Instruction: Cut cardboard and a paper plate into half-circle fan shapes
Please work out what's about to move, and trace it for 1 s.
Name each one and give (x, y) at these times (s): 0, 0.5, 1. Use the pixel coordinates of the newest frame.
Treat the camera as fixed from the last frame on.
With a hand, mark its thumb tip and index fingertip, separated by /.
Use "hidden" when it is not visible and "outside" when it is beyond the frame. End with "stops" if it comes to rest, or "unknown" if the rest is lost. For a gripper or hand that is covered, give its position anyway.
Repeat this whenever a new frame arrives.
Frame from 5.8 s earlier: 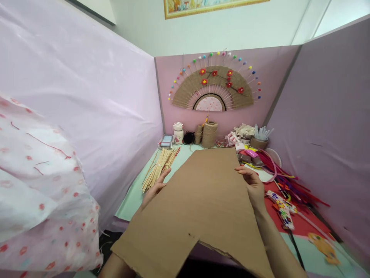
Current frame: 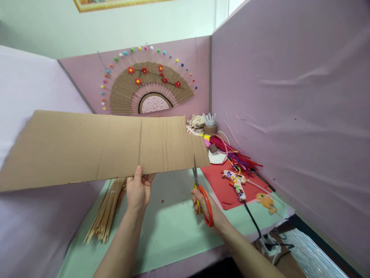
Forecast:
left hand: (142, 164)/(140, 162) (143, 165)/(141, 164) (157, 167)/(152, 160)

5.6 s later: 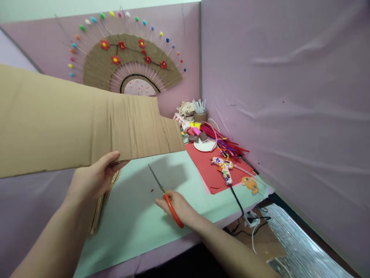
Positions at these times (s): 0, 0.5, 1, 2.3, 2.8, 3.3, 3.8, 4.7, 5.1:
large brown cardboard sheet: (81, 125) (69, 128) (94, 139) (143, 146) (119, 137) (107, 130) (93, 123) (102, 116) (102, 119)
scissors with red and yellow handles: (165, 195) (171, 195) (178, 200) hidden (203, 156) (194, 196) (196, 191) (203, 200) (203, 199)
left hand: (121, 154)/(119, 152) (115, 168)/(113, 166) (82, 163)/(88, 151) (130, 167)/(133, 160) (116, 164)/(121, 153) unknown
right hand: (158, 196)/(164, 202) (176, 194)/(170, 187) (182, 195)/(177, 192) unknown

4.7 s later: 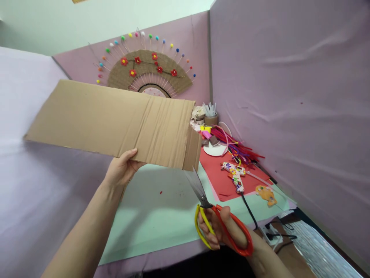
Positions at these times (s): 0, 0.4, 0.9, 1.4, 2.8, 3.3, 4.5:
large brown cardboard sheet: (119, 124) (119, 125) (112, 126) (105, 127) (120, 140) (133, 151) (144, 149)
scissors with red and yellow handles: (207, 205) (207, 204) (199, 195) (197, 186) (206, 168) (204, 163) (214, 217)
right hand: (229, 207)/(205, 226) (225, 199)/(207, 224) (215, 190)/(192, 208) (207, 182)/(189, 189) (195, 167)/(190, 167) (197, 169)/(191, 166) (238, 201)/(209, 249)

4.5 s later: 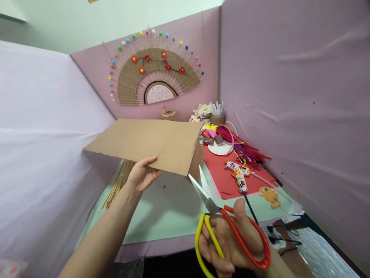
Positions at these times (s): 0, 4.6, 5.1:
large brown cardboard sheet: (150, 144) (113, 160) (113, 157)
scissors with red and yellow handles: (215, 210) (198, 178) (201, 173)
small cardboard offcut: hidden (209, 165) (230, 166)
left hand: (157, 158)/(162, 150) (168, 185)/(175, 183) (164, 180)/(171, 179)
right hand: (239, 198)/(208, 239) (201, 171)/(194, 189) (206, 167)/(195, 186)

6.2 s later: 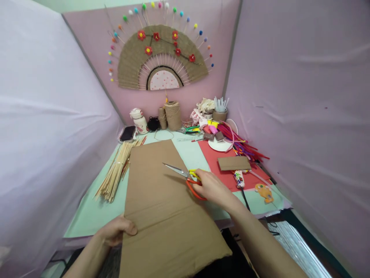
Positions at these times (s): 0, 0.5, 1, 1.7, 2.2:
large brown cardboard sheet: (162, 201) (168, 183) (164, 181) stops
scissors with red and yellow handles: (187, 175) (175, 169) stops
small cardboard offcut: (234, 164) (234, 164) (218, 151) (236, 209) (252, 262)
left hand: (136, 231)/(145, 219) (147, 194)/(143, 187) (142, 192)/(140, 182) (150, 184)/(154, 180) (147, 183)/(151, 179)
right hand: (194, 182)/(193, 180) (207, 168)/(199, 156) (216, 161)/(219, 134) unknown

